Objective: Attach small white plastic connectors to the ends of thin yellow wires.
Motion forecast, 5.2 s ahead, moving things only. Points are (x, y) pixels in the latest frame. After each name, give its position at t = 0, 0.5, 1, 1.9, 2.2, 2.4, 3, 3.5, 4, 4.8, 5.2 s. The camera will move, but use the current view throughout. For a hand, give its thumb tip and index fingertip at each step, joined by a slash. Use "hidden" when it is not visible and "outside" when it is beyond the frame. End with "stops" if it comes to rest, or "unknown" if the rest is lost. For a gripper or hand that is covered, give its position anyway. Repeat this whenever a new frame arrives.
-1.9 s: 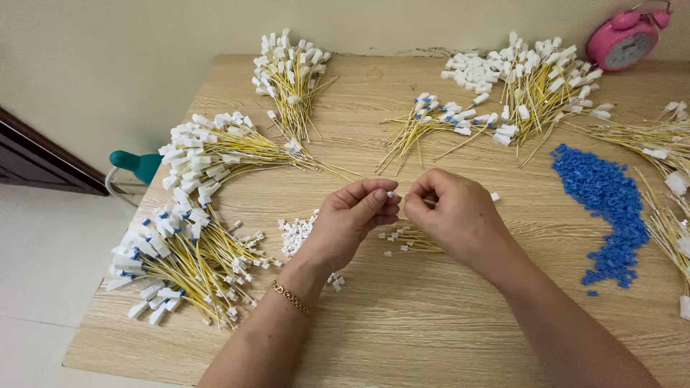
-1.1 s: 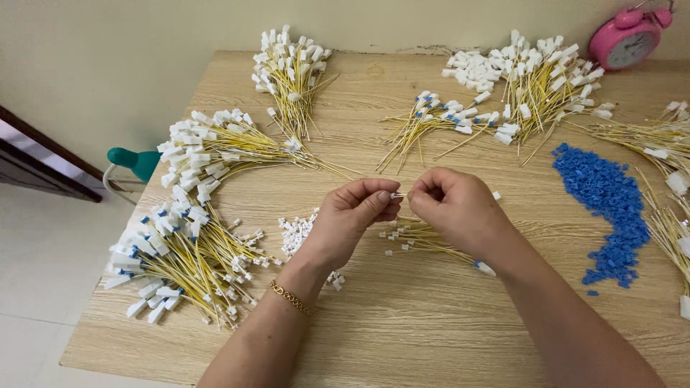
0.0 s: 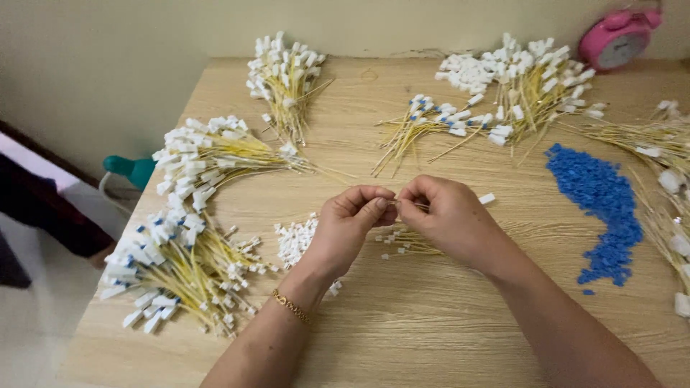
yellow wire with white and blue plug: (425, 206) (437, 216) (437, 216) (437, 216) hidden hidden hidden hidden hidden hidden hidden
yellow wire with white and blue plug: hidden (453, 145) (455, 130) (460, 184) (428, 197) (423, 198) (431, 191) (441, 195) (440, 190) (445, 195) (447, 196)
small white connector: hidden hidden hidden hidden hidden hidden hidden hidden hidden (393, 185) (406, 192)
left hand: (382, 201)/(389, 196) (393, 217)/(395, 207) (388, 211)/(391, 195) (404, 199)/(404, 199) (411, 199)/(408, 195) (407, 200)/(406, 194) (398, 197)/(401, 194) (395, 195)/(399, 200) (309, 194)/(308, 181) (390, 191)/(393, 186) (397, 190)/(407, 181)
right hand: (400, 204)/(407, 207) (497, 117)/(498, 116) (486, 129)/(483, 122) (511, 173)/(508, 160) (427, 203)/(427, 192) (424, 203)/(425, 194) (430, 197)/(431, 196) (419, 198)/(418, 195) (419, 191)/(422, 197) (425, 196)/(428, 198) (426, 197)/(431, 200)

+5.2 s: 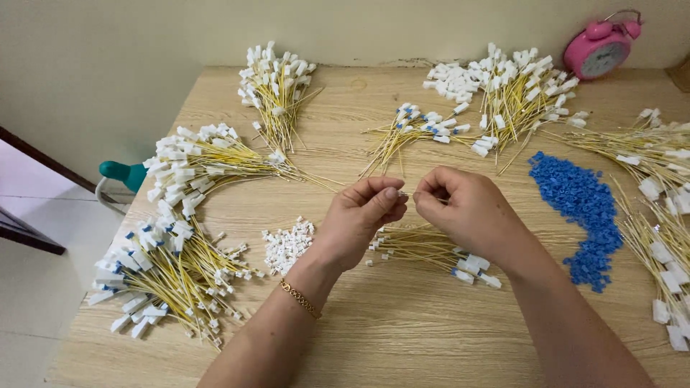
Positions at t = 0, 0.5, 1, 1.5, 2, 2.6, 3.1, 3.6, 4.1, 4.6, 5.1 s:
yellow wire with white and blue plug: (440, 198) (441, 198) (440, 198) (439, 200) (439, 200) (440, 202) (439, 204) (438, 203) (438, 207) (444, 218) (444, 218)
left hand: (391, 192)/(400, 183) (397, 197)/(404, 195) (397, 197)/(402, 193) (391, 196)/(402, 187) (392, 198)/(401, 189) (391, 197)/(402, 190) (397, 201)/(404, 193) (396, 200)/(402, 195) (396, 200)/(403, 195) (403, 214)/(406, 202) (403, 211)/(406, 197)
right hand: (419, 199)/(424, 202) (419, 197)/(421, 199) (419, 196)/(421, 199) (419, 200)/(422, 201) (419, 202)/(427, 202) (420, 204)/(426, 204) (416, 202)/(422, 204) (411, 201)/(411, 205) (407, 203)/(409, 208) (484, 151)/(487, 146) (491, 147)/(494, 139)

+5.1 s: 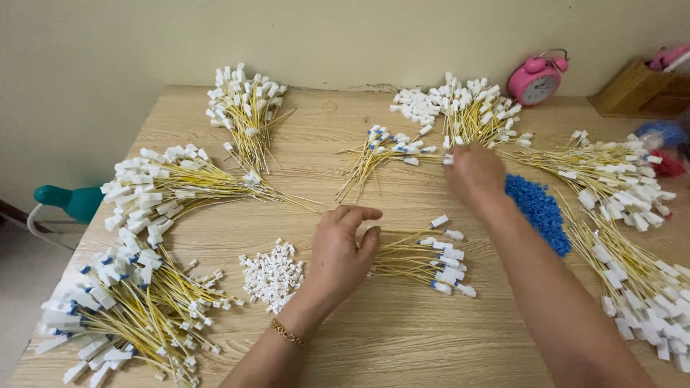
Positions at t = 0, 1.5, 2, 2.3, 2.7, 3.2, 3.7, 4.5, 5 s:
yellow wire with white and blue plug: (418, 157) (388, 218) (397, 212) (400, 217) (403, 216) (403, 223) (408, 216) (406, 223) (407, 223)
left hand: (376, 231)/(378, 217) (374, 223)/(377, 223) (364, 218)/(372, 210) (360, 216)/(368, 216) (362, 218)/(370, 215) (363, 218)/(369, 220) (275, 239)/(269, 230) (356, 217)/(362, 208) (358, 221)/(364, 215)
right hand: (451, 165)/(453, 157) (385, 227)/(386, 218) (396, 215)/(399, 219) (390, 221)/(388, 219) (386, 216)/(387, 218) (384, 225)/(385, 226) (387, 217)/(391, 219) (389, 224)/(393, 227) (386, 226)/(389, 229)

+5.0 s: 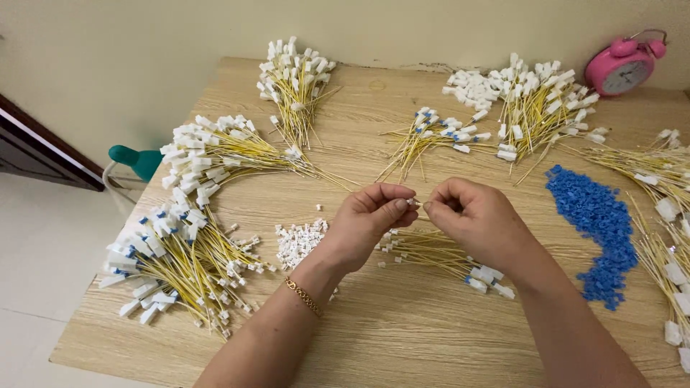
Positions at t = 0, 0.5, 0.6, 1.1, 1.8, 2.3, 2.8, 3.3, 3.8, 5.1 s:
yellow wire with white and blue plug: (453, 208) (453, 207) (453, 208) (452, 211) (445, 215) (442, 219) (442, 219) (442, 219) (442, 219) hidden
yellow wire with white and blue plug: hidden hidden hidden hidden hidden hidden (470, 149) (472, 165) (429, 195) (447, 197)
left hand: (401, 201)/(408, 196) (401, 202)/(409, 197) (401, 203)/(409, 196) (403, 205)/(411, 199) (402, 203)/(408, 200) (405, 215)/(410, 210) (409, 217)/(412, 205) (409, 202)/(402, 175) (419, 212)/(422, 199) (393, 191)/(402, 187)
right hand: (431, 209)/(433, 213) (431, 207)/(434, 211) (431, 209)/(436, 213) (431, 211)/(436, 212) (419, 210)/(422, 214) (476, 171)/(480, 173) (508, 158)/(507, 152) (532, 140)/(526, 144) (473, 171)/(462, 175) (429, 196)/(433, 200)

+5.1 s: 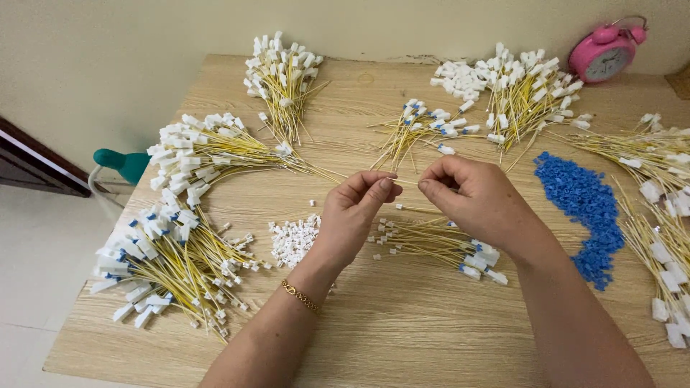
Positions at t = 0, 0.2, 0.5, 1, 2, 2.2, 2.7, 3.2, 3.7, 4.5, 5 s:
left hand: (385, 183)/(395, 178) (388, 185)/(394, 183) (394, 187)/(397, 193) (313, 200)/(302, 200) (389, 194)/(396, 186) (390, 192)/(396, 184) (391, 194)/(398, 187) (395, 195)/(401, 188) (392, 192)/(397, 184) (396, 196)/(400, 193) (396, 196)/(399, 194)
right hand: (422, 186)/(426, 190) (423, 188)/(427, 191) (417, 190)/(417, 189) (424, 189)/(427, 195) (417, 192)/(421, 200) (418, 193)/(421, 198) (416, 193)/(418, 196) (413, 193)/(417, 197) (414, 194)/(416, 200) (410, 190)/(414, 196) (409, 195)/(411, 200)

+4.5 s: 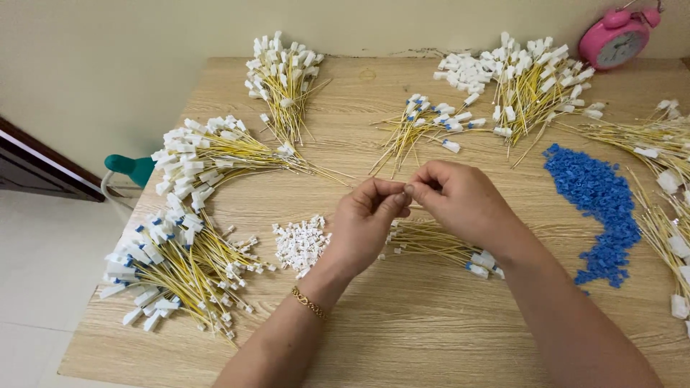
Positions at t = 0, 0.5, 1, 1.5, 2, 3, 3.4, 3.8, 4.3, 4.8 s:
yellow wire with white and blue plug: (436, 191) (435, 193) (436, 215) hidden hidden hidden hidden hidden hidden hidden
yellow wire with white and blue plug: hidden hidden hidden (465, 135) (492, 135) (420, 185) (416, 188) (408, 189) (427, 175) (414, 189)
left hand: (398, 195)/(402, 192) (398, 195)/(401, 193) (413, 218)/(410, 188) (423, 233)/(423, 199) (411, 206)/(413, 176) (416, 193)/(406, 159) (401, 194)/(405, 190) (408, 198)/(396, 173) (383, 189)/(385, 189) (397, 194)/(400, 192)
right hand: (411, 189)/(416, 194) (411, 193)/(413, 198) (448, 163)/(450, 162) (492, 131)/(497, 130) (529, 131)/(538, 112) (462, 187)/(458, 154) (455, 188)/(449, 152) (459, 181)/(456, 137) (483, 173)/(476, 128) (414, 196)/(411, 191)

